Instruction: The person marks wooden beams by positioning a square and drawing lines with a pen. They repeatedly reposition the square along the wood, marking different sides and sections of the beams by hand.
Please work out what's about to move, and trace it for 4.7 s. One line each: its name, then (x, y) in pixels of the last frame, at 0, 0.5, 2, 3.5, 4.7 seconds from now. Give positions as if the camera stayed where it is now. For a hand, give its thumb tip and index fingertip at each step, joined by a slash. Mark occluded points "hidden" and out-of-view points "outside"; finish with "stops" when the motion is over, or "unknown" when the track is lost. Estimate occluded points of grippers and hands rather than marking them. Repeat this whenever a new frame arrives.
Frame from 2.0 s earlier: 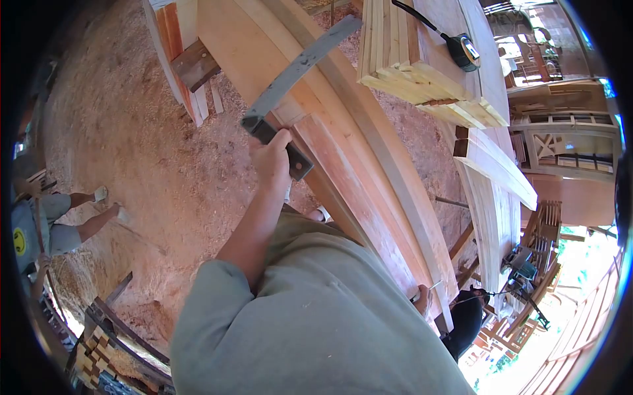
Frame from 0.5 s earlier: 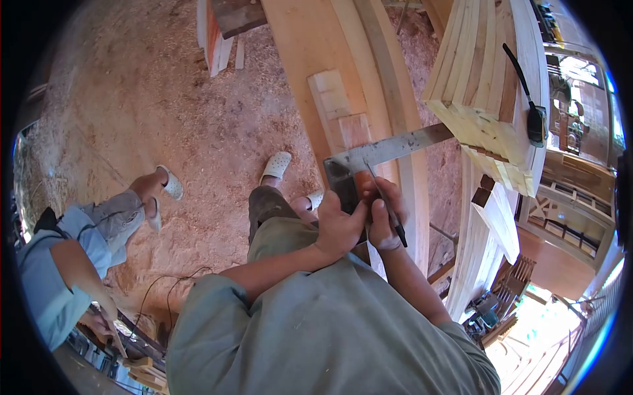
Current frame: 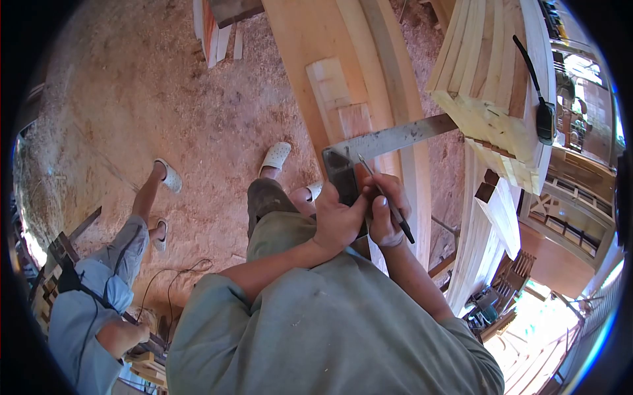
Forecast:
metal try square with black handle: (356, 149) (354, 150) (339, 159) (338, 59) (357, 140)
pen with black cap: (387, 199) (414, 149) (347, 123) (385, 307) (438, 273)
pinkish grooved wooden beam: (376, 249) (376, 249) (376, 249) (349, 221) (381, 207)
left hand: (369, 191)/(366, 177) (365, 193)/(362, 179) (365, 194)/(362, 185) (327, 122)/(326, 101) (367, 188)/(359, 187)
right hand: (379, 196)/(374, 176) (396, 145)/(392, 139) (349, 125)/(361, 117) (363, 311)/(385, 300) (426, 264)/(440, 250)

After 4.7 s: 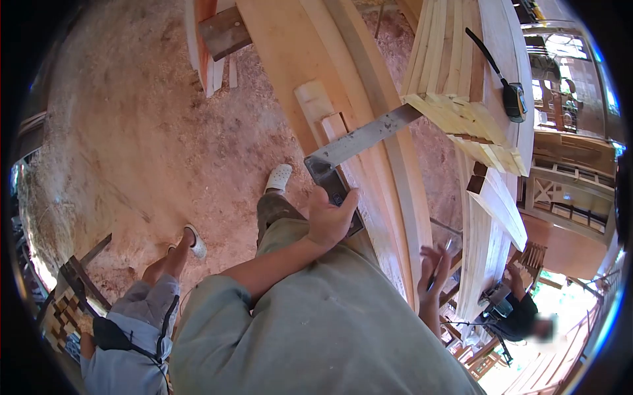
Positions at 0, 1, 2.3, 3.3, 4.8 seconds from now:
metal try square with black handle: (342, 149) (343, 155) (344, 153) (345, 152) (307, 135)
pen with black cap: (438, 267) (386, 146) (383, 119) (388, 116) (415, 214)
left hand: (357, 191)/(349, 191) (359, 192)/(354, 191) (358, 192)/(353, 193) (358, 192)/(352, 191) (315, 182)/(302, 174)
right hand: (425, 260)/(438, 245) (366, 142)/(361, 134) (360, 121)/(362, 128) (366, 118)/(368, 124) (397, 190)/(396, 185)

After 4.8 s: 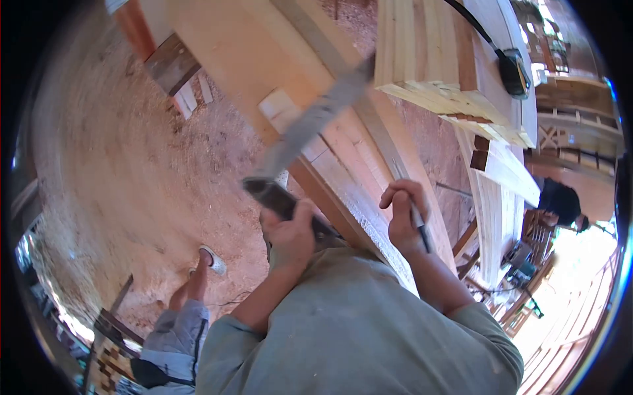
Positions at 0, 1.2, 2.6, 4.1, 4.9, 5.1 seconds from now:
metal try square with black handle: (284, 153) (262, 53) (429, 322) stops
pen with black cap: (415, 217) (384, 227) (401, 346) (439, 342) (437, 338) (437, 337)
pinkish grooved wooden beam: (361, 217) (371, 234) (415, 304) stops
left hand: (304, 202)/(288, 196) (252, 89)/(237, 85) (428, 323)/(429, 317) (433, 317)/(434, 304) stops
right hand: (392, 194)/(390, 188) (369, 221)/(386, 210) (409, 339)/(405, 339) (440, 336)/(441, 332) (437, 331)/(440, 328) (437, 330)/(441, 327)

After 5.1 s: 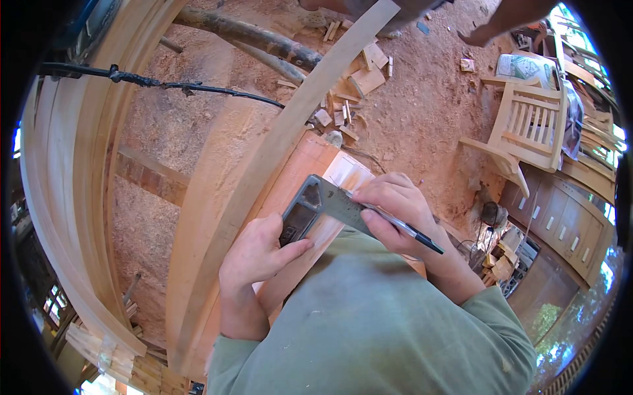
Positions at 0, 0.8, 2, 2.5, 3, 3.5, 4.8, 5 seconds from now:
metal try square with black handle: (335, 201) (336, 201) (332, 200) (335, 199) (339, 201) (365, 99) (334, 92) (335, 101)
pen with black cap: (394, 221) (405, 212) (409, 222) (405, 217) (390, 238) (401, 171) (377, 159) (386, 177)
pinkish grooved wooden beam: (292, 269) (292, 269) (292, 269) (292, 269) (292, 269) (280, 269) (279, 284) (285, 293)
left hand: (309, 246)/(281, 239) (308, 245)/(280, 237) (308, 243)/(282, 232) (310, 239)/(282, 227) (311, 241)/(279, 231) (273, 309)/(239, 299) (271, 328)/(241, 292) (265, 256)/(231, 228)
right hand: (369, 214)/(361, 200) (374, 207)/(363, 200) (382, 216)/(377, 210) (372, 217)/(367, 205) (374, 238)/(382, 220) (383, 178)/(384, 154) (345, 171)/(367, 140) (352, 176)/(373, 150)

